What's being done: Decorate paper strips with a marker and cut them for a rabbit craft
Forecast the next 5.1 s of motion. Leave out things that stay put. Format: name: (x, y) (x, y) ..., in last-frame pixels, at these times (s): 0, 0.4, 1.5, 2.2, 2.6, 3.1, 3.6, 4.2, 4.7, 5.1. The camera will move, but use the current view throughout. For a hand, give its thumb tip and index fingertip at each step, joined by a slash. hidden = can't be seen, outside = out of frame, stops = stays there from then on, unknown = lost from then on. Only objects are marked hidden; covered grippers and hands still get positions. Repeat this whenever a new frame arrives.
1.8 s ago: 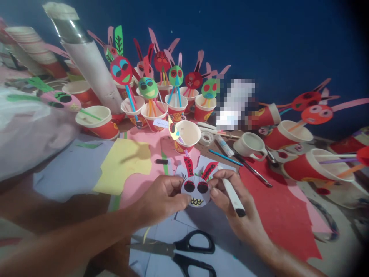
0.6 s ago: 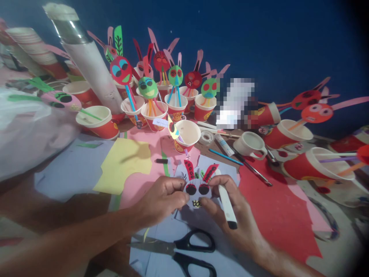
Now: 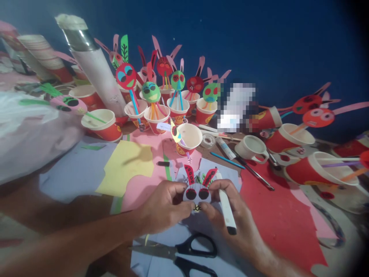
white marker pen: (227, 210) (228, 208) (230, 206) (234, 203) (233, 205) (234, 205) (234, 202) (233, 203) (235, 204) (233, 206)
left hand: (195, 206)/(187, 209) (196, 206)/(190, 209) (192, 199)/(185, 206) (191, 195)/(182, 202) (193, 197)/(182, 204) (189, 194)/(184, 203) (195, 197)/(184, 203) stops
right hand: (206, 201)/(211, 193) (207, 200)/(212, 192) (209, 196)/(213, 190) (214, 191)/(214, 190) (211, 193)/(215, 188) (211, 192)/(215, 186) (213, 190)/(217, 186) (211, 194)/(216, 188) (212, 190)/(215, 190) (209, 196)/(215, 191)

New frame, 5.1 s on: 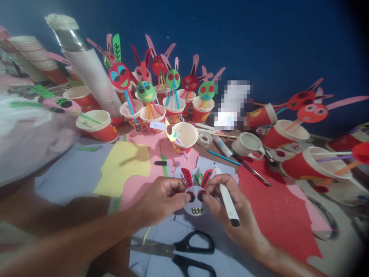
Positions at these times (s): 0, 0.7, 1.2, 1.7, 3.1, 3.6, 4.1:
lilac paper rabbit face with red ears: (196, 200) (195, 200) (188, 192) (144, 195) (150, 190) stops
white marker pen: (228, 203) (227, 200) (233, 198) (205, 227) (189, 254) stops
left hand: (192, 197)/(182, 202) (190, 196)/(180, 203) (176, 186)/(174, 191) (132, 192)/(130, 200) (152, 219)/(152, 222) (147, 222)/(147, 234) (19, 257)/(34, 248)
right hand: (205, 194)/(211, 188) (205, 193)/(211, 187) (212, 189)/(214, 185) (200, 226)/(189, 230) (177, 262)/(173, 256) (178, 260)/(173, 256) (177, 264)/(172, 258)

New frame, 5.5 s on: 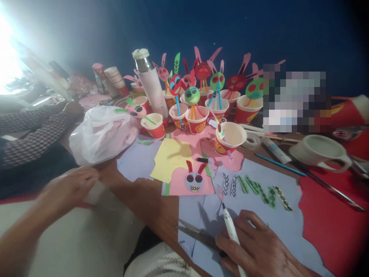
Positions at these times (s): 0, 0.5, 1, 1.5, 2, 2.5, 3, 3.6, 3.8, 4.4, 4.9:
white marker pen: (233, 237) (228, 227) (239, 221) (293, 189) (308, 180) (309, 182) (290, 179) (305, 195) (297, 194) (267, 191) (263, 194)
yellow paper strip with black pattern: (283, 199) (283, 199) (283, 199) (283, 199) (283, 199) (283, 199) (299, 210) (276, 194) (264, 191) (254, 211) (254, 213)
left hand: (100, 177)/(102, 178) (153, 141)/(152, 140) (207, 156)/(206, 160) (192, 146)/(191, 149) (186, 140)/(183, 142) (187, 142)/(183, 143) (191, 146)/(189, 147) (283, 211)/(272, 203) (264, 199)/(257, 203) (241, 210)/(241, 214) (243, 209)/(241, 213)
right hand: (227, 247)/(218, 243) (228, 235)/(221, 240) (237, 240)/(231, 235) (292, 179)/(275, 178) (318, 181)/(289, 176) (319, 186)/(302, 186) (298, 193)/(293, 202) (287, 184)/(285, 189) (281, 186)/(281, 193) (271, 212)/(275, 220) (267, 214)/(270, 224)

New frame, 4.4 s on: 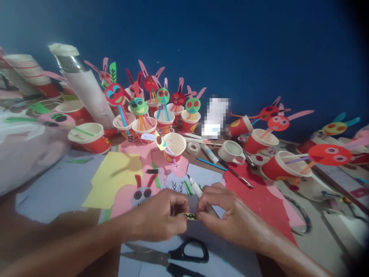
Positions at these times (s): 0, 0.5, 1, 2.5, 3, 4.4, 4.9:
white marker pen: (199, 194) (197, 197) (197, 195) (191, 188) (227, 180) (213, 159) (213, 168)
yellow paper strip with black pattern: (191, 216) (190, 217) (191, 222) hidden (218, 189) stops
left hand: (181, 219)/(181, 223) (182, 218)/(179, 223) (184, 217)/(181, 220) (193, 247)/(187, 252) (191, 243)/(185, 250) unknown
right hand: (202, 212)/(203, 220) (200, 215)/(201, 225) (198, 213)/(201, 222) (191, 198)/(190, 205) (220, 179)/(219, 183) (221, 168)/(214, 154) (220, 170)/(219, 168)

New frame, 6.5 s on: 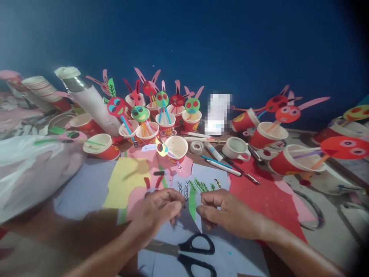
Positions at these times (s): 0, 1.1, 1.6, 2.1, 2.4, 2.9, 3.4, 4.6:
plain green paper strip: (193, 206) (158, 192) (158, 190) (134, 177) (158, 179) (165, 178) (179, 183) (178, 183)
black-handled scissors: (179, 252) (179, 250) (182, 249) (192, 224) (189, 227) (190, 223) (186, 218) (187, 217)
left hand: (181, 204)/(183, 206) (151, 198)/(147, 209) (144, 197)/(145, 209) (116, 190)/(110, 210) (136, 192)/(140, 201) (146, 190)/(146, 201) (160, 194)/(160, 205) (161, 193)/(162, 202)
right hand: (199, 209)/(208, 225) (194, 260)/(190, 248) (205, 262)/(194, 254) (211, 272)/(186, 231) outside/(182, 230) outside/(183, 225) (202, 259)/(182, 219) (203, 259)/(182, 213)

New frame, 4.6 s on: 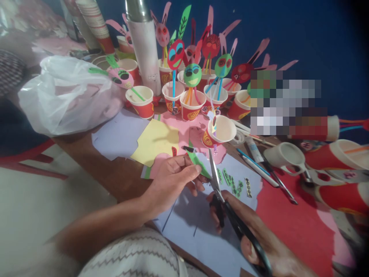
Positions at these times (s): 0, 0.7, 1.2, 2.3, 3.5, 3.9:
plain green paper strip: (199, 164) (199, 164) (198, 165) (197, 166) (202, 175) (202, 175)
left hand: (204, 167)/(200, 176) (204, 169)/(202, 176) (203, 168)/(201, 175) (203, 170)/(201, 175) (208, 179)/(204, 186) (207, 179)/(203, 186)
right hand: (243, 249)/(216, 195) (243, 242)/(211, 197) (228, 239)/(210, 204) (228, 227)/(209, 208) (228, 228)/(218, 219) (229, 224)/(215, 220)

